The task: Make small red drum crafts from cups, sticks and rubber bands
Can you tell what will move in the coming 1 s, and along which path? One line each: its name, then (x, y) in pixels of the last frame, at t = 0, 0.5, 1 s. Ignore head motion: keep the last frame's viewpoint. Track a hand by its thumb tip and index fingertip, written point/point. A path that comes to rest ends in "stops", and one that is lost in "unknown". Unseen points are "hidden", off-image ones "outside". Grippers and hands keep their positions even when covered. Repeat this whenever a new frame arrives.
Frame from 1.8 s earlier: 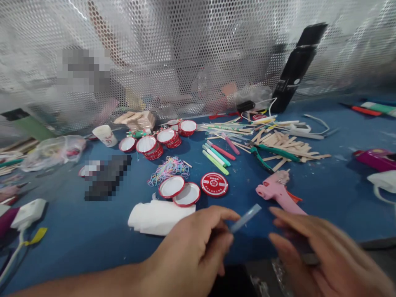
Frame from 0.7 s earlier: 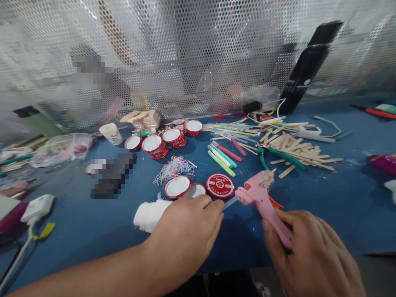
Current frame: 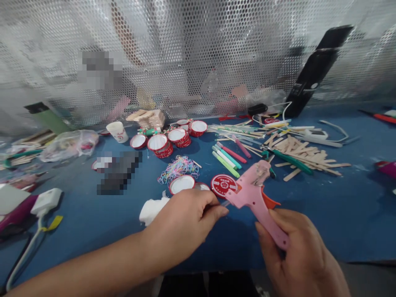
pink hot glue gun: (254, 196) (261, 201) (263, 202)
translucent glue stick: (223, 205) (228, 210) (233, 213)
left hand: (227, 208)/(217, 223) (228, 213)/(218, 236) (236, 217)/(228, 234)
right hand: (261, 228)/(267, 215) (260, 233)/(266, 224) (263, 230)/(267, 222)

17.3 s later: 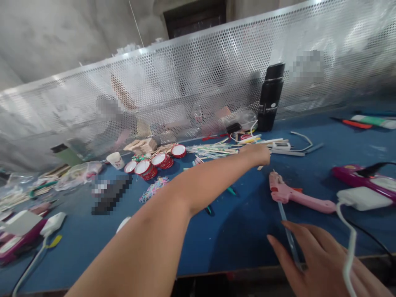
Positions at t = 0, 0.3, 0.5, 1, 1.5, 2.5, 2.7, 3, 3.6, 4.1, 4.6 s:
bunch of wooden craft sticks: (262, 165) (253, 162) (247, 159) (168, 180) (159, 180) (152, 185) stops
red-rimmed white lid: hidden hidden hidden (158, 206) (158, 206) (162, 205) (167, 204) (172, 204) (169, 182) (168, 156) (139, 185)
red-rimmed white lid: hidden hidden hidden (166, 212) (166, 212) (166, 212) (166, 212) (171, 211) (165, 187) (168, 171) (168, 171)
red lid with white print: hidden hidden (188, 208) (188, 208) (188, 208) (188, 208) (188, 208) (189, 210) (185, 209) (180, 190) (175, 166)
white plastic tube: (124, 224) (124, 224) (124, 224) (124, 224) (124, 224) (124, 224) (124, 224) (147, 242) (141, 239) stops

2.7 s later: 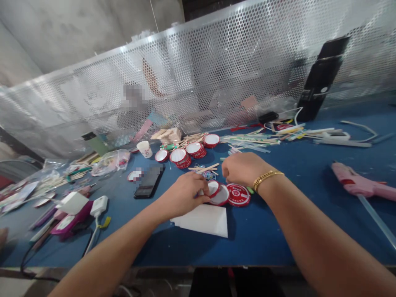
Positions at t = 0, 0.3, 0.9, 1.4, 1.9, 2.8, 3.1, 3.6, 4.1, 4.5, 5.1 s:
red-rimmed white lid: (211, 189) (217, 190) (211, 167) (209, 140) (181, 169) (187, 177) (185, 176) (184, 176) (200, 192) stops
red-rimmed white lid: (220, 196) (223, 195) (213, 171) (213, 157) stops
red lid with white print: (238, 195) (237, 196) (231, 194) (228, 175) (219, 149) stops
green-handled cutting pliers: (273, 177) (273, 177) (273, 177) (273, 177) (273, 177) (257, 179) (277, 171) (318, 171) stops
teal marker: hidden hidden hidden hidden hidden (238, 155) (238, 155) (238, 155) (239, 151) (240, 148) (250, 138)
left hand: (211, 200)/(208, 198) (225, 213)/(218, 198) (213, 179)/(214, 169) (213, 149)/(212, 142) (180, 161)/(187, 158) (191, 168)/(197, 166) (190, 167)/(194, 165) (188, 166)/(192, 163) (205, 185)/(209, 179) (214, 154)/(220, 155) (226, 153)/(230, 155)

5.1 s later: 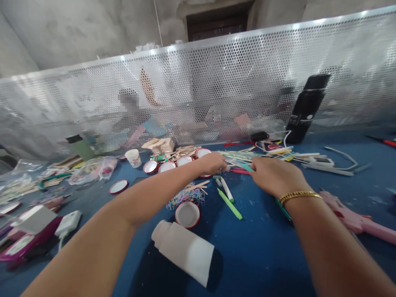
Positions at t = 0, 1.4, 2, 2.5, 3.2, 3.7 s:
teal marker: (243, 166) (223, 174) (225, 175) (238, 175) hidden hidden
white marker: (227, 189) (227, 189) (227, 189) (227, 189) (227, 173) (223, 177)
left hand: (218, 172)/(222, 174) (211, 178)/(213, 175) (215, 178)/(219, 168) (215, 180)/(220, 175) (206, 171)/(208, 169) (205, 172)/(209, 172)
right hand: (257, 170)/(255, 171) (230, 175)/(228, 174) (230, 175)/(227, 173) (245, 177)/(245, 178) (236, 178)/(238, 179) (232, 178)/(234, 181)

